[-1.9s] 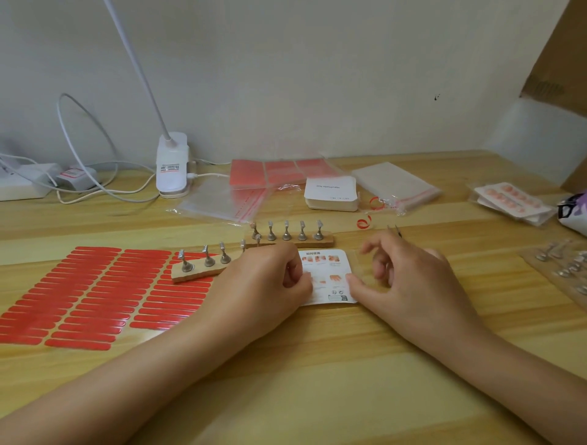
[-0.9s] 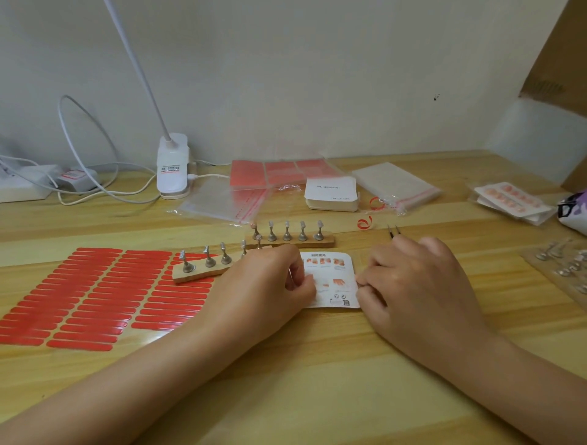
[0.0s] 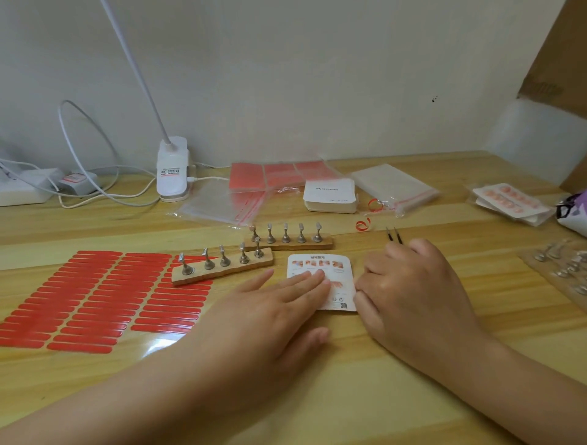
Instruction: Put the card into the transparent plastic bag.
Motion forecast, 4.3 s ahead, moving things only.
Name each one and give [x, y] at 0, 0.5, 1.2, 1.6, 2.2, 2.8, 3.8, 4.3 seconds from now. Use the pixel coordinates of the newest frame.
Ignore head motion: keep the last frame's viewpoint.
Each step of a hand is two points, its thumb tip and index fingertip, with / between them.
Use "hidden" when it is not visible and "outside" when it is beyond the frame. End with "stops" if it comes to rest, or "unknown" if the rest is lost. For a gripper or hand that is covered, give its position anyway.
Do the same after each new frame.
bagged card of pink press-on nails: [321, 281] [320, 282] [308, 251] [315, 242] [329, 247] [333, 241] [325, 251] [383, 195]
left hand: [327, 334]/[351, 261] [305, 334]/[319, 274] [281, 273]/[287, 272] [303, 275]/[320, 257] [295, 255]/[313, 266] [295, 278]/[309, 289] [298, 267]/[303, 271] [296, 274]/[310, 265]
right hand: [368, 276]/[379, 300] [371, 280]/[378, 303] [370, 262]/[353, 229] [349, 261]/[346, 266] [363, 249]/[363, 279] [367, 256]/[382, 301] [364, 264]/[372, 302] [418, 205]/[416, 229]

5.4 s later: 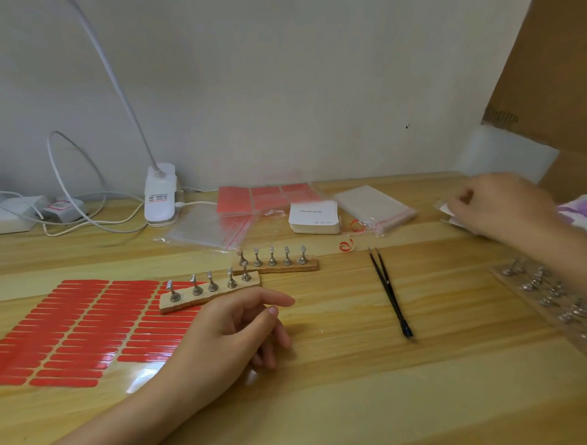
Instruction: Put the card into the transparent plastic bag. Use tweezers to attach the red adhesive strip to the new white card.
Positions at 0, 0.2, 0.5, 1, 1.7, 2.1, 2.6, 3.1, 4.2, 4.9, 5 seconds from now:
bagged card of pink press-on nails: [448, 209] [468, 213] stops
white Handmade Nail card: hidden hidden hidden [303, 213] [304, 195] [272, 265] [278, 284] [273, 254] [288, 291] [293, 287] [294, 287]
left hand: [274, 307]/[298, 304] [274, 307]/[298, 305] [275, 308]/[299, 309] [274, 308]/[298, 306] [275, 302]/[295, 289] [300, 314]/[278, 235] [260, 269]/[278, 252] [252, 265]/[267, 252] [249, 264]/[254, 270] [255, 270]/[263, 263] [257, 267]/[265, 262]
right hand: [455, 196]/[464, 213] [383, 238]/[403, 249] [346, 221]/[338, 220] [311, 225]/[316, 216] [314, 184]/[318, 200] [283, 235]/[277, 259] [294, 222]/[296, 230] [308, 253]/[307, 250] [307, 281]/[309, 273] [308, 275]/[301, 255] [308, 273]/[303, 258]

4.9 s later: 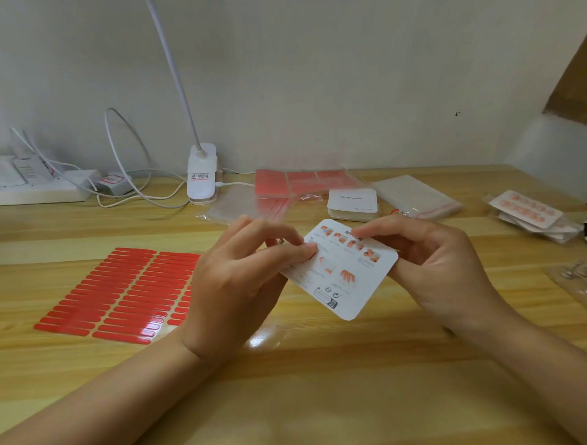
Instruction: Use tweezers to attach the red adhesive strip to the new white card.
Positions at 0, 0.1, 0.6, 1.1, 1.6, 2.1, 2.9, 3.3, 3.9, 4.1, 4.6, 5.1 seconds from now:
white Handmade Nail card: [340, 269] [340, 269] [362, 255] [355, 254] [339, 256] [320, 311] stops
light wooden nail stand: [212, 271] [212, 271] [212, 271] [212, 271] [212, 271] [248, 267] [301, 260] [311, 256] [348, 242] [344, 242] [339, 239] [339, 239]
darker wooden nail stand: [316, 246] [316, 246] [316, 246] [316, 246] [316, 246] [316, 246] [311, 247] [313, 245] [348, 229] [343, 229] [337, 228] [337, 228]
sheet of red adhesive strips: [147, 294] [147, 294] [147, 294] [147, 294] [147, 294] [147, 294] [147, 294] [147, 294] [165, 284] [183, 285] [208, 294] [189, 312]
black tweezers: [435, 294] [435, 294] [435, 294] [435, 294] [435, 294] [435, 294] [435, 294] [435, 294] [435, 294] [435, 294] [438, 294] [405, 202]
left hand: [304, 249]/[312, 242] [307, 246]/[314, 241] [335, 282]/[328, 249] [334, 284]/[351, 264] [322, 263]/[322, 263] [219, 277]/[225, 237] [278, 261]/[273, 247] [285, 256]/[274, 235] [221, 296]/[243, 263] [245, 294]/[267, 250] [252, 265]/[252, 225] [237, 278]/[233, 244]
right hand: [357, 258]/[353, 237] [357, 255]/[355, 240] [377, 241]/[373, 217] [361, 244]/[352, 229] [361, 243]/[356, 239] [333, 284]/[324, 264] [354, 256]/[336, 240] [325, 271]/[329, 245] [366, 247]/[364, 212] [377, 232]/[386, 216] [418, 270]/[415, 265] [395, 214]/[398, 193]

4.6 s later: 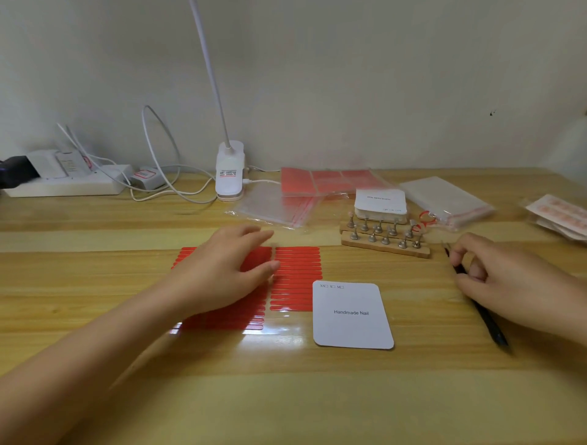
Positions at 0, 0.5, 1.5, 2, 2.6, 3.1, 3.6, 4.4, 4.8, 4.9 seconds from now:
sheet of red adhesive strips: [248, 289] [231, 306] [292, 167] [397, 207] [395, 212] [379, 265] [358, 302] [347, 334] stops
black tweezers: [477, 300] [468, 204] [493, 159] [473, 178] [448, 202] [489, 227] [457, 235] [446, 270] [445, 275] [446, 276]
left hand: [283, 262]/[282, 223] [268, 274]/[264, 241] [259, 137]/[257, 134] [367, 272]/[371, 246] [479, 255]/[428, 180] [363, 196]/[328, 160] [357, 260]/[353, 257] [345, 285]/[344, 272] [349, 286]/[346, 274] [350, 285]/[346, 273]
right hand: [450, 274]/[448, 269] [441, 216]/[443, 195] [418, 138]/[433, 139] unknown

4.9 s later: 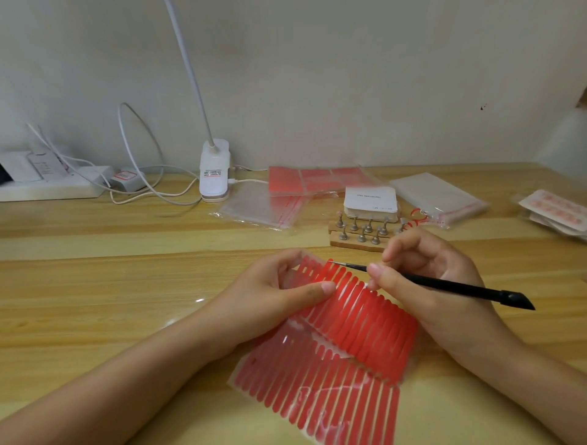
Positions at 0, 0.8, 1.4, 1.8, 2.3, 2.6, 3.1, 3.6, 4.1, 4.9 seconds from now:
sheet of red adhesive strips: [328, 347] [329, 347] [329, 347] [295, 316] [257, 281] [236, 262] [193, 264] stops
black tweezers: [434, 283] [458, 297] [506, 254] [531, 174] [526, 210] [525, 222] [512, 239] [492, 255] [490, 255] [504, 253]
red adhesive strip: hidden hidden [324, 248] [388, 170] [379, 198] [376, 209] [363, 227] [351, 242] [338, 238] [323, 227]
red adhesive strip: hidden hidden [337, 251] [398, 178] [388, 204] [384, 216] [370, 234] [357, 250] [355, 258] [374, 233]
left hand: [336, 290]/[333, 276] [318, 255]/[330, 282] [323, 257]/[333, 275] unknown
right hand: [372, 275]/[380, 264] [369, 279]/[390, 279] [439, 242]/[439, 224] [478, 157]/[517, 156] [460, 188]/[475, 185] [453, 199]/[462, 195] [435, 218]/[442, 212] [421, 236]/[426, 230] [421, 240]/[417, 223] [436, 211]/[417, 211]

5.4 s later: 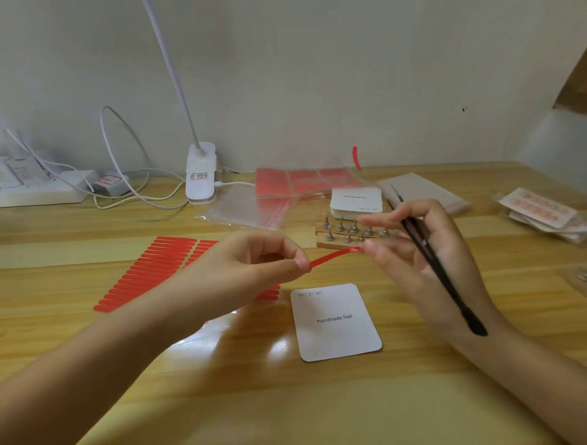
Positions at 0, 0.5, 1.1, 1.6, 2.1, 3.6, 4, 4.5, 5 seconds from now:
black tweezers: [436, 266] [427, 282] [418, 287] [410, 300] [399, 311] [390, 316] [388, 315] [386, 317] [384, 318]
red adhesive strip: [334, 255] [334, 269] [331, 274] [327, 283] [331, 299] [326, 302] stops
red adhesive strip: [356, 158] [350, 213] [344, 219] [336, 234] [336, 249] [324, 255] stops
left hand: [317, 263]/[316, 279] [314, 274]/[315, 288] [318, 277]/[317, 289] [311, 276]/[303, 294] [311, 290]/[304, 312] [308, 294]/[296, 318] [306, 294]/[297, 318] [307, 297]/[301, 315] [306, 299]/[298, 320]
right hand: [367, 244]/[383, 219] [350, 259]/[372, 247] [346, 266]/[368, 251] [346, 277]/[359, 269] [350, 293]/[359, 286] [351, 296]/[352, 291] [350, 299]/[352, 293] [352, 304]/[352, 295] [351, 297]/[354, 293]

